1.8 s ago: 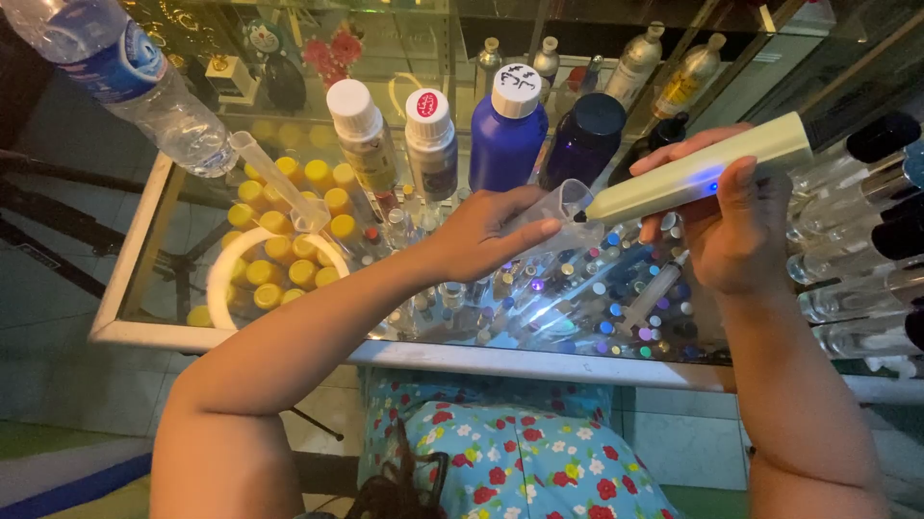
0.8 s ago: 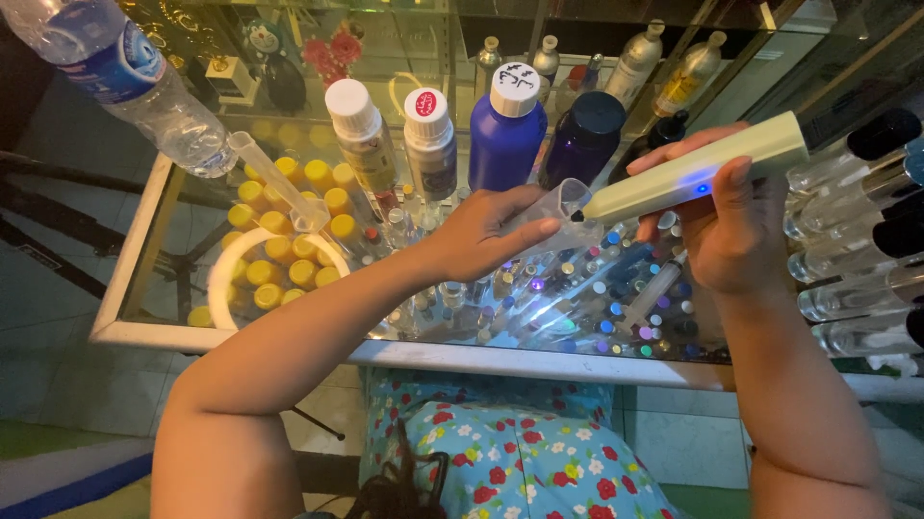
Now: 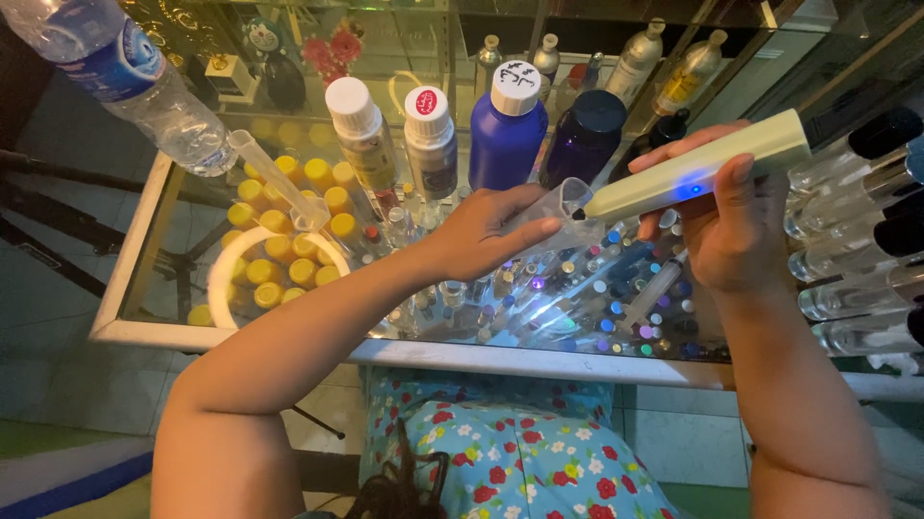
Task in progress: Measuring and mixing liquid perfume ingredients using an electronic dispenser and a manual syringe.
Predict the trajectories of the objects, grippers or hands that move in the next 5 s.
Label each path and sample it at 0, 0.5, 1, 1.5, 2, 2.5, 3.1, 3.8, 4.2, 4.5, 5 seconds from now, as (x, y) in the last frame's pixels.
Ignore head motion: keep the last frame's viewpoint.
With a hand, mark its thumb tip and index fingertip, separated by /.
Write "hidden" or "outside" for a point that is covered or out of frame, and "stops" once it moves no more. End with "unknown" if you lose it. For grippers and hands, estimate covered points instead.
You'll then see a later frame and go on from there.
pale green electric mixer wand: (697, 167) (698, 167) (697, 168) (696, 168) (700, 166) (764, 141) (817, 114) (801, 114) (768, 116) (782, 115) (768, 118)
clear plastic measuring beaker: (556, 219) (556, 219) (556, 220) (556, 219) (557, 219) (538, 208) (510, 195) stops
left hand: (556, 223)/(554, 230) (554, 223)/(554, 231) (556, 222)/(552, 231) (554, 222)/(558, 227) (556, 222)/(557, 228) (521, 192)/(547, 220) (488, 155)/(526, 212) (501, 167)/(531, 209) (503, 177)/(534, 206) stops
right hand: (734, 162)/(678, 155) (733, 162)/(680, 157) (731, 163)/(680, 154) (731, 163)/(678, 156) (738, 161)/(681, 156) (834, 128)/(745, 124) (904, 103)/(801, 95) (880, 103)/(782, 95) (839, 94)/(749, 99) (859, 101)/(764, 101) (843, 96)/(754, 99)

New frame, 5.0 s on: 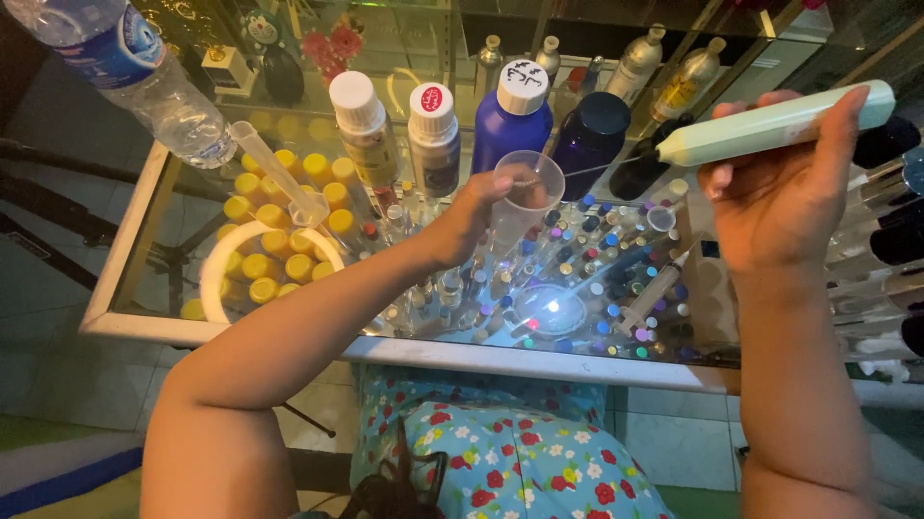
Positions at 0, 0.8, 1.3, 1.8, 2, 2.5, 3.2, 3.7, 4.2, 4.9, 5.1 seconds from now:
pale green electric mixer wand: (777, 125) (789, 124) (864, 129) (869, 388) (803, 351) (770, 321) (753, 309) (754, 305) (756, 309) stops
clear plastic measuring beaker: (521, 199) (523, 199) (519, 195) (501, 188) (476, 159) (445, 140) (428, 130) (436, 134) (431, 126) (449, 138) (446, 137)
left hand: (512, 179)/(541, 210) (514, 176)/(542, 214) (508, 175)/(538, 207) (515, 218)/(522, 173) (492, 173)/(505, 139) (464, 141)/(475, 109) (446, 125)/(458, 96) (457, 130)/(477, 78) (454, 126)/(460, 90) (477, 141)/(483, 98) (477, 140)/(483, 90)
right hand: (853, 105)/(762, 106) (871, 109)/(774, 107) outside/(911, 99) (835, 411)/(899, 419) (766, 352)/(818, 362) (747, 319)/(788, 317) (730, 312)/(779, 300) (725, 311)/(775, 298) (748, 317)/(791, 314) stops

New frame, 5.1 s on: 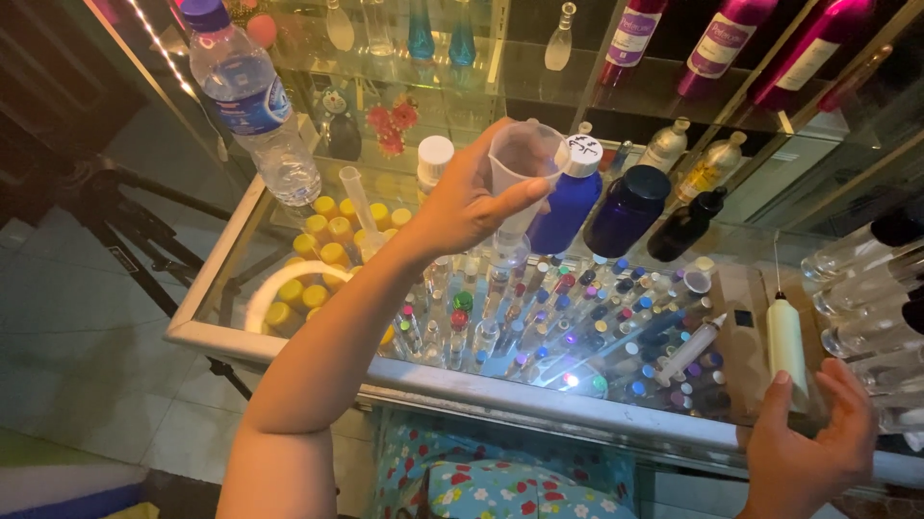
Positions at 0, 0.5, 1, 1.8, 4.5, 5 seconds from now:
clear plastic measuring beaker: (521, 183) (517, 178) (517, 183) (483, 228) stops
dark navy wide-mouth bottle: (624, 216) (624, 216) (624, 216) (620, 231) (587, 279) (587, 279)
dark round screw cap: (647, 183) (647, 183) (647, 183) (644, 193) (599, 253) (599, 253)
left hand: (549, 185)/(552, 151) (540, 179)/(539, 153) (545, 185)/(548, 160) (496, 258)/(495, 204) unknown
right hand: (782, 377)/(821, 377) (784, 377)/(818, 377) (727, 316)/(764, 287) (621, 205)/(634, 177) (709, 294)/(686, 275) (756, 278)/(738, 265)

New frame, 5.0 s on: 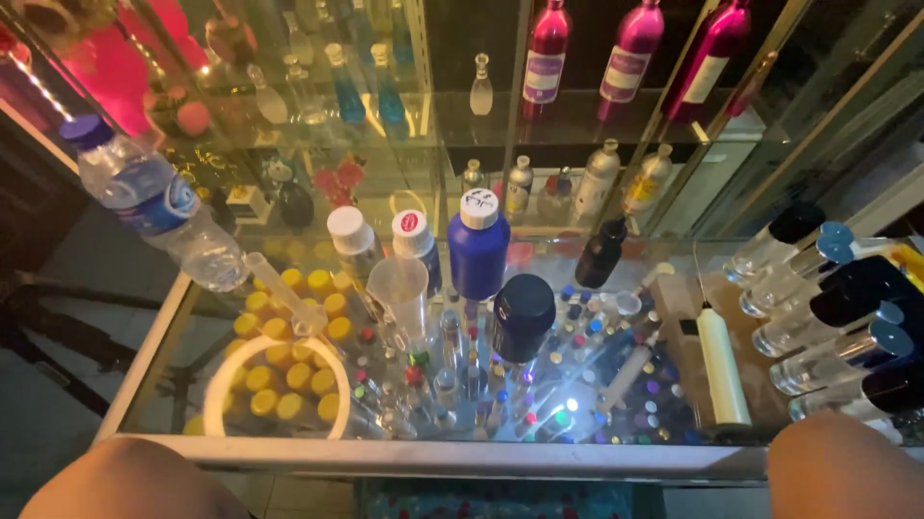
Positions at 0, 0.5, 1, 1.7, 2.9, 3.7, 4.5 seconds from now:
left hand: (85, 338)/(91, 282) outside/(473, 426) (547, 404)/(481, 311) (547, 365)/(523, 294) (543, 367)/(535, 306) stops
right hand: (677, 305)/(660, 293) (852, 409)/(798, 390) (535, 323)/(551, 275) (516, 329)/(518, 281) (535, 339)/(521, 292) (533, 342)/(518, 283) (540, 345)/(511, 291)

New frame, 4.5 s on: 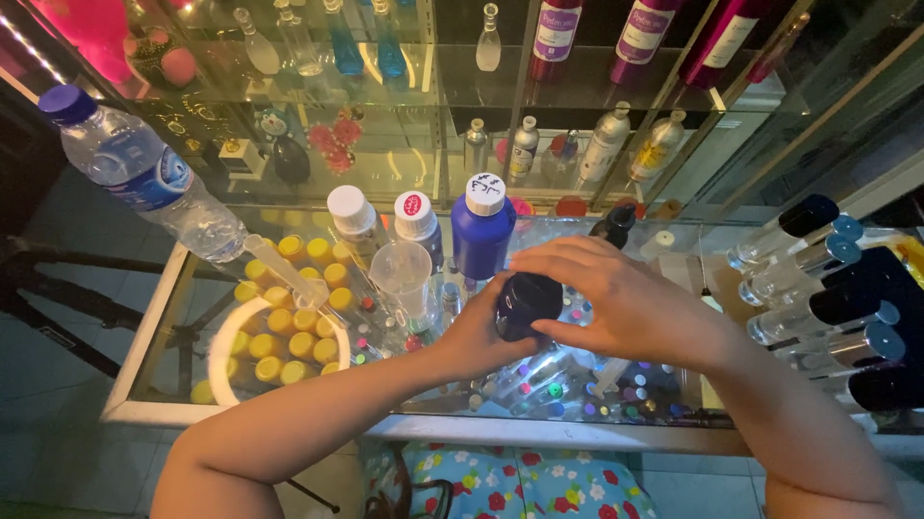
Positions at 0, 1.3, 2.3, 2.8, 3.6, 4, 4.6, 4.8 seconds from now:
dark round screw cap: (534, 294) (582, 259) (573, 312) stops
clear plastic syringe: (611, 373) (611, 373) (664, 380) (693, 384) (578, 230) (573, 230) (563, 235) (563, 235)
left hand: (540, 343)/(535, 283) (542, 345)/(534, 279) (536, 344)/(530, 279) (544, 343)/(527, 275) (543, 337)/(517, 269) stops
right hand: (540, 329)/(515, 274) (584, 294)/(558, 246) (631, 384)/(612, 356) (694, 415)/(659, 363) (595, 226)/(561, 191) (595, 206)/(554, 200) (585, 209)/(546, 208) (586, 208)/(546, 207)

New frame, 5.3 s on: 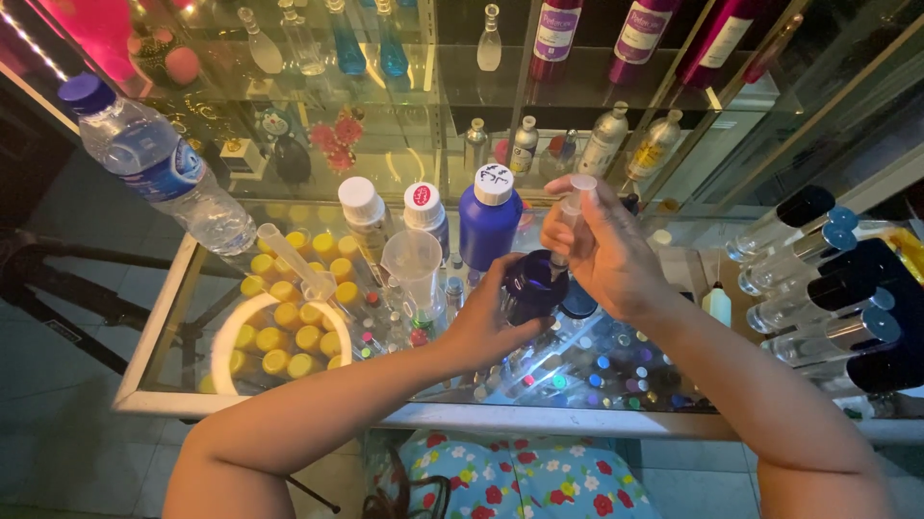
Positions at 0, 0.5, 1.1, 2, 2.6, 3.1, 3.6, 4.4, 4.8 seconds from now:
clear plastic syringe: (569, 222) (571, 221) (571, 220) (580, 213) (584, 215) (598, 206) (610, 197) (623, 189) (651, 181)
slim plastic graduated cylinder: (294, 261) (294, 261) (294, 261) (294, 261) (294, 261) (294, 261) (301, 260) (533, 336) (516, 323)
left hand: (550, 322)/(525, 258) (551, 333)/(522, 247) (555, 332)/(523, 243) (569, 350)/(543, 269) (522, 334)/(496, 313) (243, 246)/(160, 218) (309, 243)/(297, 252) (554, 344)/(551, 323) (537, 332)/(531, 319)
right hand: (591, 196)/(548, 188) (596, 197)/(554, 229) (595, 198)/(561, 238) (608, 194)/(564, 240) (619, 199)/(572, 244) (637, 183)/(588, 239) (648, 177)/(595, 234) (670, 166)/(607, 227) (708, 151)/(635, 217)

